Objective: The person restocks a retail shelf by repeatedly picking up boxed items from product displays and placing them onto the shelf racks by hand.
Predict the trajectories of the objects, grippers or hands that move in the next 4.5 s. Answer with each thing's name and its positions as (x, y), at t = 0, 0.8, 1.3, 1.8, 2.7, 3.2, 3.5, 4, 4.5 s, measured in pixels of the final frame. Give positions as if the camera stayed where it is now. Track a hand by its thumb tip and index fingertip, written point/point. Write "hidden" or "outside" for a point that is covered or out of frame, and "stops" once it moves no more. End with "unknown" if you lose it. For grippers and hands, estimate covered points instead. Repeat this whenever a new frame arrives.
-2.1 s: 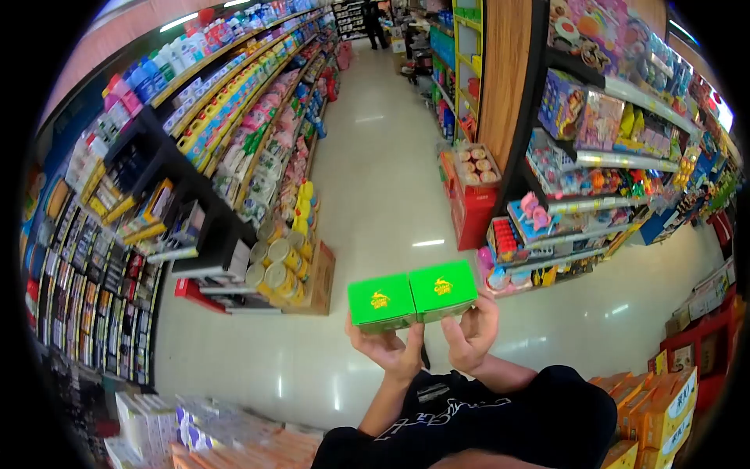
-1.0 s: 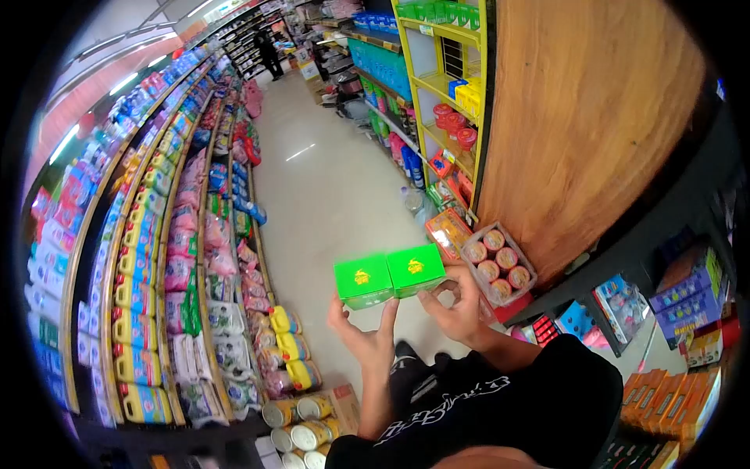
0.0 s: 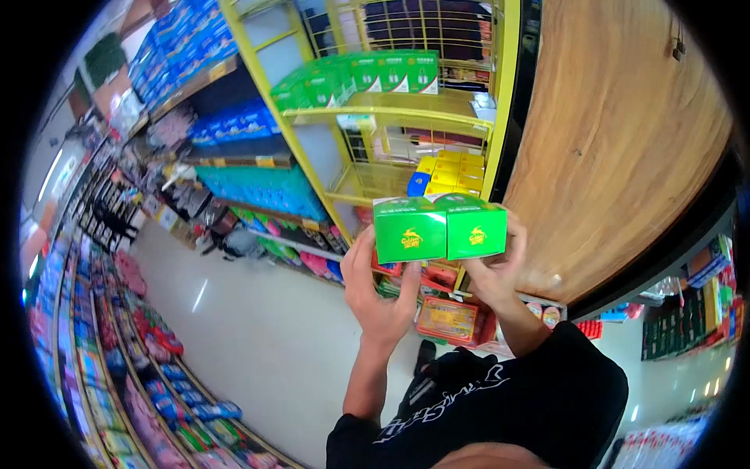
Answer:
pair of green boxes: (439, 229) (454, 50) (466, 64) (467, 72) (461, 72) (425, 62) stops
single green box: hidden hidden hidden hidden (371, 69) (368, 70) (373, 75) (351, 84) hidden
left hand: (411, 261)/(375, 230) (436, 60)/(437, 22) (446, 66)/(453, 35) (445, 71)/(452, 42) (442, 72)/(449, 48) (354, 94)/(343, 84) (350, 102)/(340, 86) (329, 111)/(308, 92) (339, 149)/(316, 128)
right hand: (455, 247)/(490, 216) (448, 77)/(485, 48) (471, 74)/(501, 59) (488, 81)/(493, 64) (469, 55)/(471, 45) (360, 72)/(356, 57) (361, 78)/(358, 64) (332, 83)/(331, 63) (308, 101)/(307, 76)

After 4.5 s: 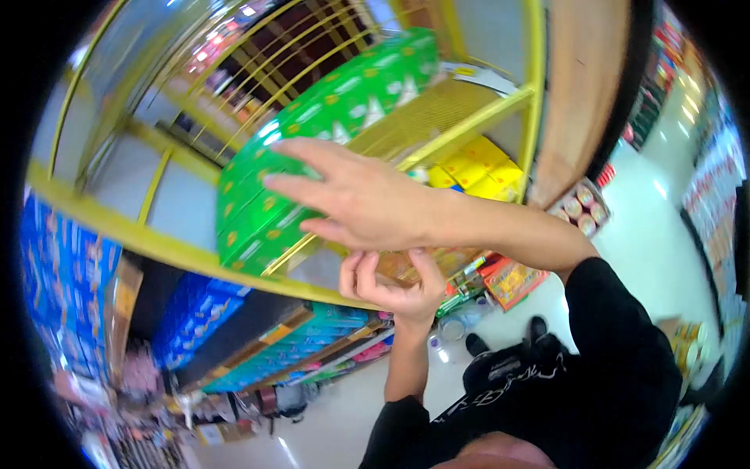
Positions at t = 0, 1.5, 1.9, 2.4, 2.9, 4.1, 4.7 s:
pair of green boxes: hidden hidden (648, 53) (648, 53) (648, 53) (649, 52) (663, 55)
left hand: (409, 245)/(366, 249) (692, 168)/(691, 162) (701, 146)/(696, 141) (695, 122)/(690, 117) (682, 83)/(677, 79) (655, 54)/(649, 47) (670, 58)/(665, 50)
right hand: (310, 224)/(278, 187) (693, 173)/(693, 172) (700, 154)/(699, 154) (705, 117)/(705, 121) (693, 99)/(694, 102) (655, 54)/(654, 57) (670, 58)/(663, 54)

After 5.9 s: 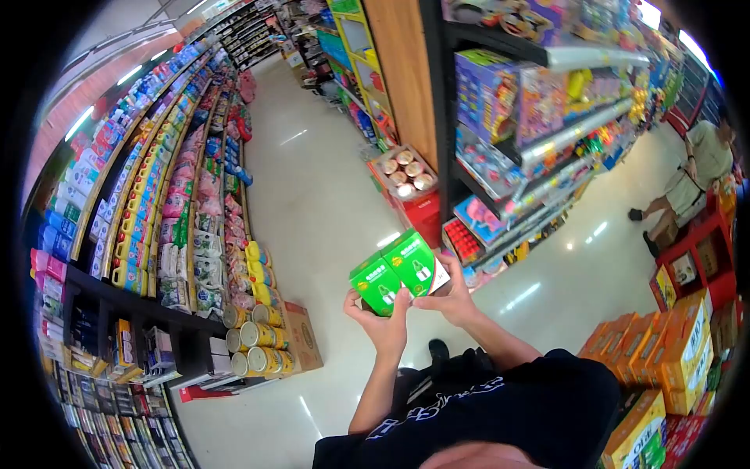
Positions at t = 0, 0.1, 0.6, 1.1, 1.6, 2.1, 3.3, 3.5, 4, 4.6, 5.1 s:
pair of green boxes: (398, 273) (373, 253) (292, 152) (302, 84) (326, 26) (360, 2) hidden hidden hidden hidden hidden
left hand: (403, 292)/(362, 286) (378, 267)/(335, 266) (287, 152)/(261, 154) (297, 85)/(277, 82) (322, 31)/(306, 21) (345, 4)/outside (312, 57)/(323, 38) (306, 95)/(329, 83) (317, 162)/(346, 168) (386, 344)/(402, 359) outside
right hand: (415, 301)/(430, 254) (387, 281)/(404, 232) (299, 166)/(313, 130) (300, 94)/(315, 68) (328, 29)/(333, 19) (356, 6)/(361, 3) (323, 46)/(329, 44) (332, 91)/(337, 92) (349, 164)/(356, 173) (404, 336)/(408, 355) outside

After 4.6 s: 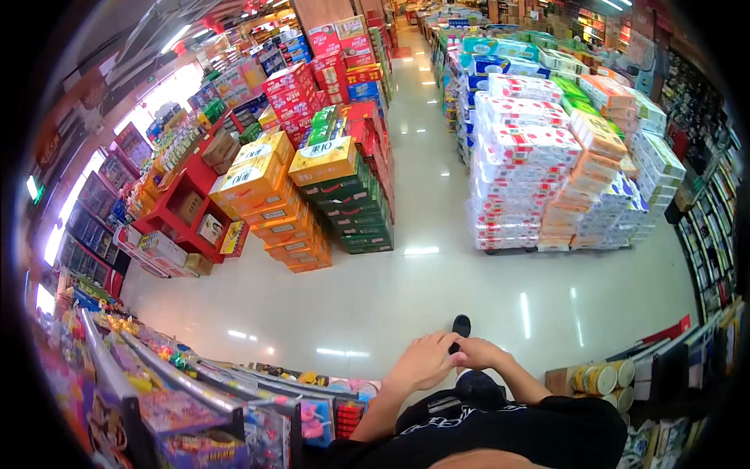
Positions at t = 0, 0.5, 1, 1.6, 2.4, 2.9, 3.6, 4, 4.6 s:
bunch of four green boxes: hidden (327, 112) (327, 112) (327, 112) (326, 119) (327, 122) (337, 117) (338, 118) (341, 101)
left hand: (462, 356)/(455, 339) (430, 189)/(415, 192) (388, 150)/(380, 162) (344, 116)/(338, 120) (342, 110)/(336, 119) (341, 115)/(337, 124) (349, 110)/(344, 118) (350, 114)/(337, 122) (346, 98)/(335, 106)
right hand: (446, 364)/(453, 346) (446, 204)/(450, 197) (400, 154)/(401, 153) (354, 111)/(353, 109) (325, 109)/(326, 108) (326, 111)/(325, 112) (334, 110)/(333, 112) (336, 109)/(335, 110) (338, 96)/(339, 93)

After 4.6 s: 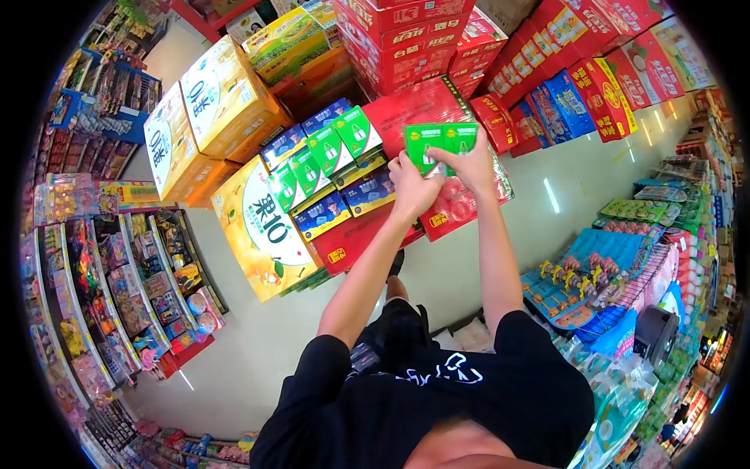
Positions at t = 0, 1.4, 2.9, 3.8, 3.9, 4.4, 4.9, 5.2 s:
bunch of four green boxes: (441, 149) (160, 438) (117, 424) (80, 384) stops
left hand: (440, 177)/(408, 151) (170, 451)/(167, 455) (121, 433)/(117, 434) (87, 400)/(83, 399) stops
right hand: (430, 152)/(469, 126) (166, 460)/(144, 443) (119, 432)/(109, 427) (87, 401)/(79, 397) stops

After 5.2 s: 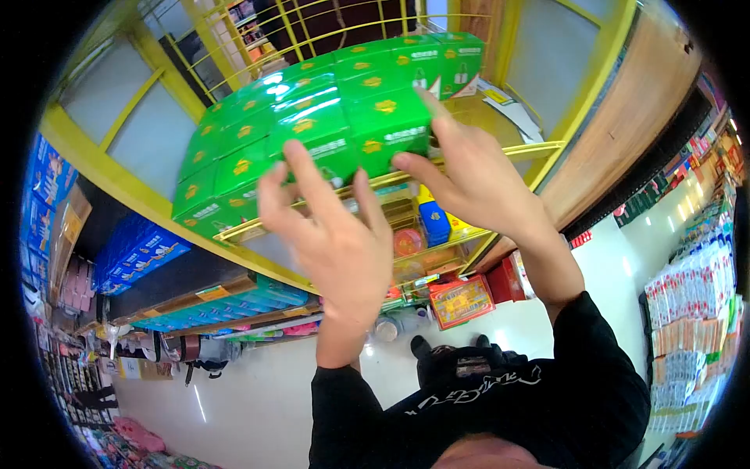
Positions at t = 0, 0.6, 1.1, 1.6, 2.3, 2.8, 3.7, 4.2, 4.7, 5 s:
bunch of four green boxes: hidden hidden hidden hidden (676, 145) (676, 145) (676, 143) (671, 146) (687, 144) (701, 159)
left hand: (352, 179)/(299, 133) (646, 264)/(664, 240) (675, 279)/(682, 276) (692, 250)/(694, 248) (696, 210)/(693, 203) (687, 196)/(681, 191) (677, 152)/(672, 137) (675, 151)/(670, 136) (690, 149)/(688, 136) (703, 167)/(706, 157)
right hand: (400, 165)/(425, 91) (650, 304)/(666, 260) (682, 295)/(683, 284) (695, 258)/(694, 251) (695, 219)/(694, 218) (696, 193)/(693, 193) (683, 143)/(682, 143) (675, 144)/(672, 143) (692, 145)/(687, 139) (707, 161)/(703, 152)

